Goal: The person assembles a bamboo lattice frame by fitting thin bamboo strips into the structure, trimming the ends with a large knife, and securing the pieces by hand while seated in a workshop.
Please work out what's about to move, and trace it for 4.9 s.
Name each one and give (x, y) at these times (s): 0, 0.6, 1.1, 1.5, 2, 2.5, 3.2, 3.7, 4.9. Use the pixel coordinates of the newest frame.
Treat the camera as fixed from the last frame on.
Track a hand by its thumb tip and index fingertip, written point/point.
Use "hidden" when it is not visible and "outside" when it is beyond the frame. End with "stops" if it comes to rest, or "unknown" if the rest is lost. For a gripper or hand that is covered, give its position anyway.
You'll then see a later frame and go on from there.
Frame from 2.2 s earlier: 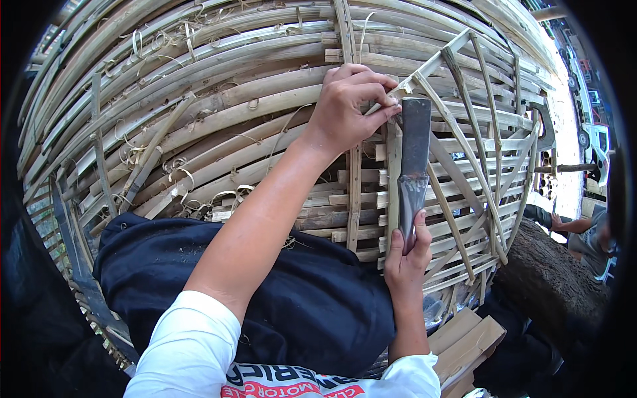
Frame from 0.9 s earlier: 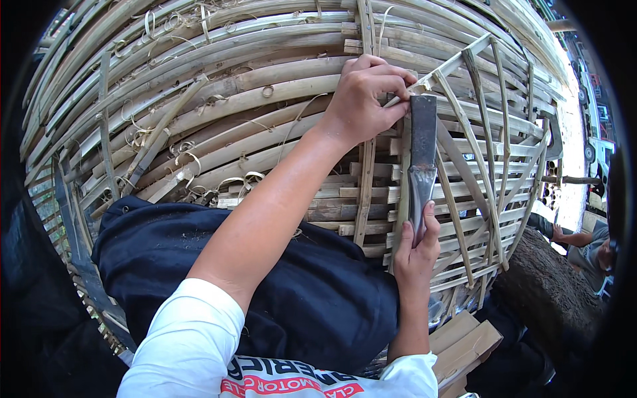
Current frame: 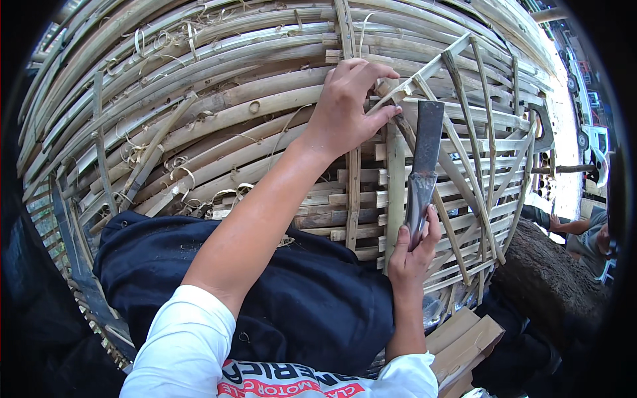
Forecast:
large metal-handled knife: (424, 169) (420, 180) (403, 172) (405, 164) (455, 190) (432, 173) (412, 158) (416, 154) (412, 152)
left hand: (396, 109)/(394, 82) (394, 195)/(417, 170) (397, 192)/(428, 168) (395, 187)/(428, 170) (369, 174)/(371, 148) (342, 146)/(332, 138) (349, 140)/(340, 157) (349, 137)/(340, 157) (351, 134)/(337, 157)
right hand: (404, 229)/(430, 206) (401, 242)/(425, 224) (393, 231)/(411, 211) (397, 228)/(414, 205) (433, 235)/(448, 223) (422, 219)/(441, 207) (399, 211)/(425, 184) (404, 210)/(428, 187) (400, 207)/(419, 182)

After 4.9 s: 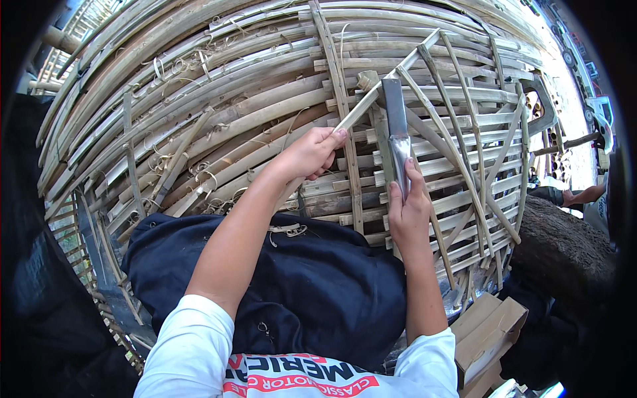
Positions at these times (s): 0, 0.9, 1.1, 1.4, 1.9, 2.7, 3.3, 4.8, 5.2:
large metal-handled knife: (399, 135) (425, 125) (425, 126) (421, 125) (422, 127) (399, 135) (408, 134) (401, 133) (402, 130)
bamboo strip frame with rungs: (431, 111) (436, 123) (437, 122) (431, 128) (429, 126) (425, 125) (430, 131) (426, 119) (426, 115)
left hand: (345, 128)/(335, 150) (389, 114)/(343, 101) (396, 104)/(350, 112) (389, 104)/(342, 115) (387, 104)/(344, 118) (383, 107)/(349, 119) (397, 119)/(349, 122) (385, 120)/(351, 121) (386, 116)/(353, 115)
right hand: (397, 186)/(410, 161) (417, 174)/(432, 163) (417, 174)/(430, 162) (416, 174)/(430, 162) (416, 175)/(432, 157) (399, 182)/(410, 158) (406, 182)/(419, 159) stops

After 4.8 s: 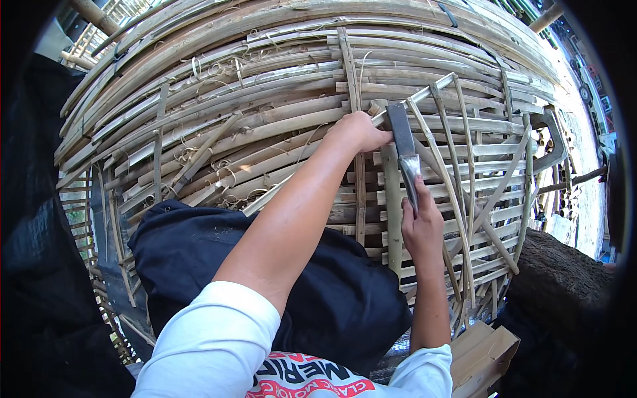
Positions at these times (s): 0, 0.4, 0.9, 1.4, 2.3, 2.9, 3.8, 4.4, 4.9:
large metal-handled knife: (407, 154) (408, 152) (407, 153) (405, 152) (408, 148) (422, 144) (408, 149) (418, 144) (409, 146)
left hand: (394, 141)/(364, 141) (396, 138)/(367, 136) (397, 139)/(363, 137) (397, 142)/(362, 142) (400, 144)/(367, 136) (407, 144)/(358, 131) (402, 155)/(360, 134) stops
right hand: (409, 201)/(419, 174) (412, 202)/(422, 175) (412, 203)/(420, 174) (414, 202)/(419, 172) (421, 198)/(425, 168) (425, 196)/(438, 167) (416, 197)/(425, 171) (421, 194)/(431, 169) (420, 194)/(425, 166)

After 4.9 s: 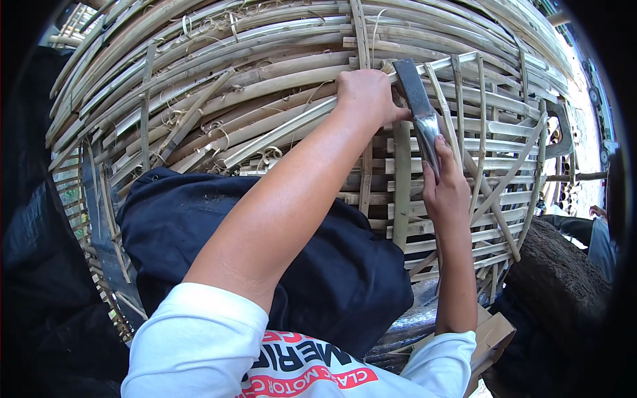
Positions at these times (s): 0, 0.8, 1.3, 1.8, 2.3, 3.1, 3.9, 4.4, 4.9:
large metal-handled knife: (423, 114) (424, 115) (425, 116) (439, 110) (415, 113) (419, 116) (414, 118) (426, 122) (427, 108)
right hand: (431, 168)/(440, 138) (432, 166)/(439, 139) (435, 168)/(445, 135) (437, 164)/(450, 137) (423, 166)/(432, 138) (423, 163)/(431, 138) (418, 168)/(428, 142) (428, 166)/(440, 140) (420, 161)/(434, 137)

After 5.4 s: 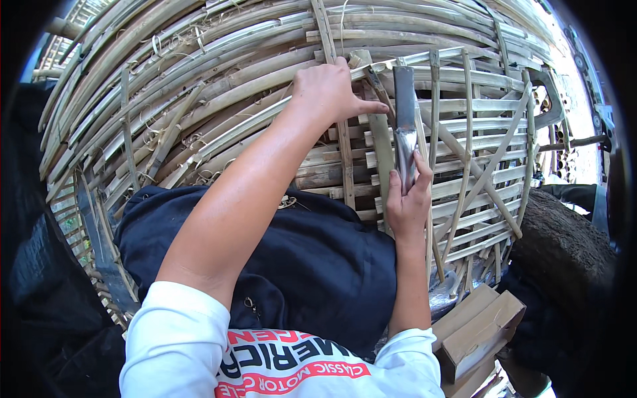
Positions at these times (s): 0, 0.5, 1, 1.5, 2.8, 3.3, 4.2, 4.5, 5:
large metal-handled knife: (405, 126) (418, 116) (399, 105) (409, 94) (434, 121) (430, 117) (411, 112) (398, 100) (407, 93)
bamboo strip frame with rungs: (419, 119) (429, 114) (431, 101) (438, 100) (430, 98) (428, 97) (420, 100) (417, 98) (421, 93)
left hand: (379, 112)/(335, 82) (351, 97)/(331, 113) (356, 88)/(338, 111) (361, 82)/(343, 106) (361, 83)/(344, 103) (403, 101)/(343, 94) (394, 89)/(327, 84) (380, 87)/(324, 83) (385, 91)/(329, 83)
right hand: (397, 172)/(418, 152) (411, 162)/(430, 141) (396, 153)/(412, 127) (405, 149)/(423, 120) (419, 165)/(438, 148) (418, 158)/(438, 139) (410, 161)/(423, 137) (403, 149)/(414, 121) (409, 144)/(429, 117)

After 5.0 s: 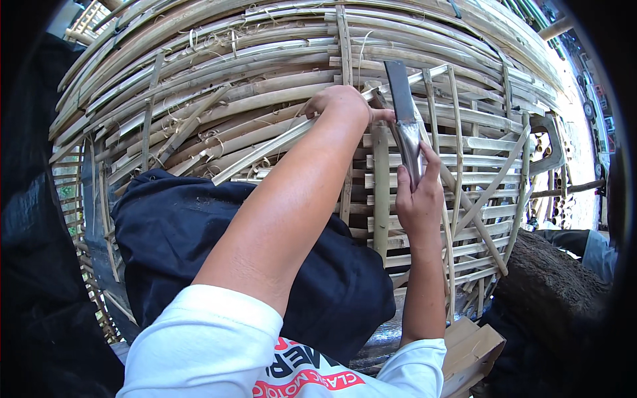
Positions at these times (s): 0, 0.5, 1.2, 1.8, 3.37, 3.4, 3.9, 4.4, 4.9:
large metal-handled knife: (406, 120) (422, 125) (397, 129) (393, 122) (400, 118) (408, 112) (391, 126) (407, 108) (390, 130)
left hand: (388, 117)/(338, 105) (396, 131)/(342, 100) (383, 130)/(342, 100) (381, 130)/(343, 100) (390, 138)/(340, 99) (390, 138)/(340, 99) (384, 139)/(340, 101) stops
right hand: (403, 167)/(424, 144) (413, 165)/(426, 153) (395, 174)/(408, 148) (400, 168)/(408, 141) (404, 164)/(411, 137) (407, 160)/(417, 133) (403, 169)/(409, 144) (403, 160)/(410, 135) (400, 172)/(406, 150)

